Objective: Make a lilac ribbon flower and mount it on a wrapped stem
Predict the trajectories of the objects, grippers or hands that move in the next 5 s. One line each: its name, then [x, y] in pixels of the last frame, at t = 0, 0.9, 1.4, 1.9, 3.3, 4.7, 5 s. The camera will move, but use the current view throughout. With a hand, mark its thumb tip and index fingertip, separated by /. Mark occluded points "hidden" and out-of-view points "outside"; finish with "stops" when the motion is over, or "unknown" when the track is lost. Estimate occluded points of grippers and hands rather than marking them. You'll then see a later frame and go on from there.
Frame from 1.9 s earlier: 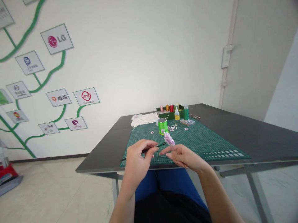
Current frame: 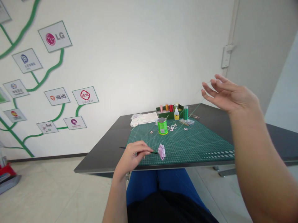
lilac ribbon flower on dark stem: [159, 152] [113, 129] [130, 123] [140, 111] [167, 139] [174, 146] [165, 138]
left hand: [151, 150]/[155, 154] [112, 131]/[114, 128] [130, 130]/[128, 127] [138, 119]/[137, 116] [155, 143]/[160, 145] [162, 148]/[165, 152] [154, 143]/[160, 142]
right hand: [211, 85]/[216, 77] [220, 113]/[222, 111] [206, 102]/[208, 99] unknown

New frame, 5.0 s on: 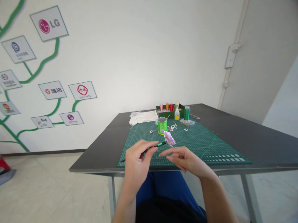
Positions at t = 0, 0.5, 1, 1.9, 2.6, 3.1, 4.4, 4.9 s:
lilac ribbon flower on dark stem: [167, 141] [165, 138] [167, 140] [171, 145] [169, 142] [173, 146] [171, 145] [174, 146]
left hand: [155, 145]/[161, 145] [155, 145]/[159, 146] [157, 146]/[161, 146] [158, 147]/[161, 146] [157, 146]/[162, 147] [159, 149]/[165, 149] stops
right hand: [164, 156]/[159, 158] [172, 140]/[175, 140] [161, 149]/[156, 151] [161, 152]/[159, 156] [165, 155]/[157, 155] [177, 159]/[167, 161] [175, 159]/[164, 162] [164, 136]/[158, 141]

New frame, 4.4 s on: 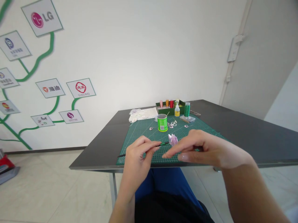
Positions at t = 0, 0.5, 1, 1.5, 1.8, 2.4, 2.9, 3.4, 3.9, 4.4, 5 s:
lilac ribbon flower on dark stem: [170, 142] [173, 144] [168, 139] [165, 137] [163, 136] [174, 146] [174, 146] [165, 138] [169, 142] [176, 148] [167, 139]
thin green wrapping thread: hidden hidden hidden [180, 180] hidden hidden hidden [166, 171] [172, 167] hidden hidden
left hand: [156, 145]/[164, 145] [157, 146]/[164, 146] [156, 144]/[161, 143] [154, 144]/[159, 142] [151, 142]/[157, 140] [159, 148]/[164, 150] [159, 147]/[163, 150] [151, 141]/[155, 143] [154, 144]/[160, 146] [158, 148]/[164, 150] [153, 143]/[159, 142]
right hand: [174, 157]/[163, 160] [164, 134]/[157, 138] [171, 145]/[163, 148] [162, 146]/[155, 141] [160, 154]/[152, 151] [167, 132]/[157, 136] unknown

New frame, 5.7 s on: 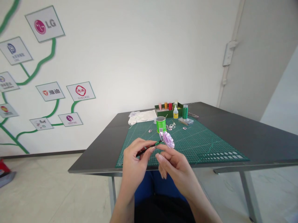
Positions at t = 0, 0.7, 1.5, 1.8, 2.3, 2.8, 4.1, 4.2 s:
lilac ribbon flower on dark stem: [165, 140] [169, 144] [173, 145] [173, 143] [175, 146] stops
left hand: [153, 147]/[158, 145] [153, 148]/[156, 143] [158, 150]/[158, 147] [158, 149]/[163, 155] [158, 150]/[160, 154] [156, 148]/[163, 149] [160, 150]/[161, 153] [161, 150]/[163, 152]
right hand: [156, 152]/[151, 152] [160, 150]/[156, 154] [162, 150]/[160, 160] [162, 149]/[157, 152] [163, 149]/[157, 150] [164, 148]/[160, 150] [163, 150]/[159, 152] [164, 150]/[160, 155]

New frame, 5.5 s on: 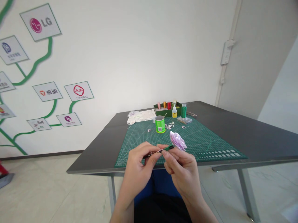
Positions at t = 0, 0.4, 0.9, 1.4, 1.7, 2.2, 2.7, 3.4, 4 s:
left hand: [161, 150]/[165, 155] [159, 149]/[162, 154] [159, 150]/[165, 151] [159, 149]/[161, 153] [160, 148]/[164, 150] [161, 148]/[163, 153] [161, 149]/[165, 149] [159, 149]/[162, 152] [162, 148]/[166, 154]
right hand: [162, 151]/[162, 167] [162, 149]/[156, 148] [162, 150]/[161, 159] [162, 148]/[158, 150] [163, 148]/[159, 156] [162, 148]/[157, 145] [163, 148]/[161, 160] [163, 148]/[157, 149] [163, 148]/[156, 147]

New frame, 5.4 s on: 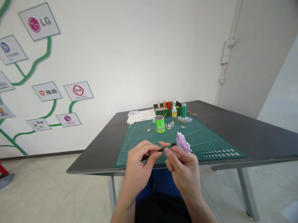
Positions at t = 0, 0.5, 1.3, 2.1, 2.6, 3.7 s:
left hand: [161, 150]/[164, 153] [160, 150]/[163, 153] [161, 150]/[167, 150] [161, 148]/[169, 148] [161, 148]/[166, 151] [164, 150]/[166, 150]
right hand: [164, 148]/[159, 152] [165, 147]/[161, 153] [166, 148]/[159, 148] [164, 149]/[170, 168] [163, 148]/[164, 163] [164, 148]/[163, 162]

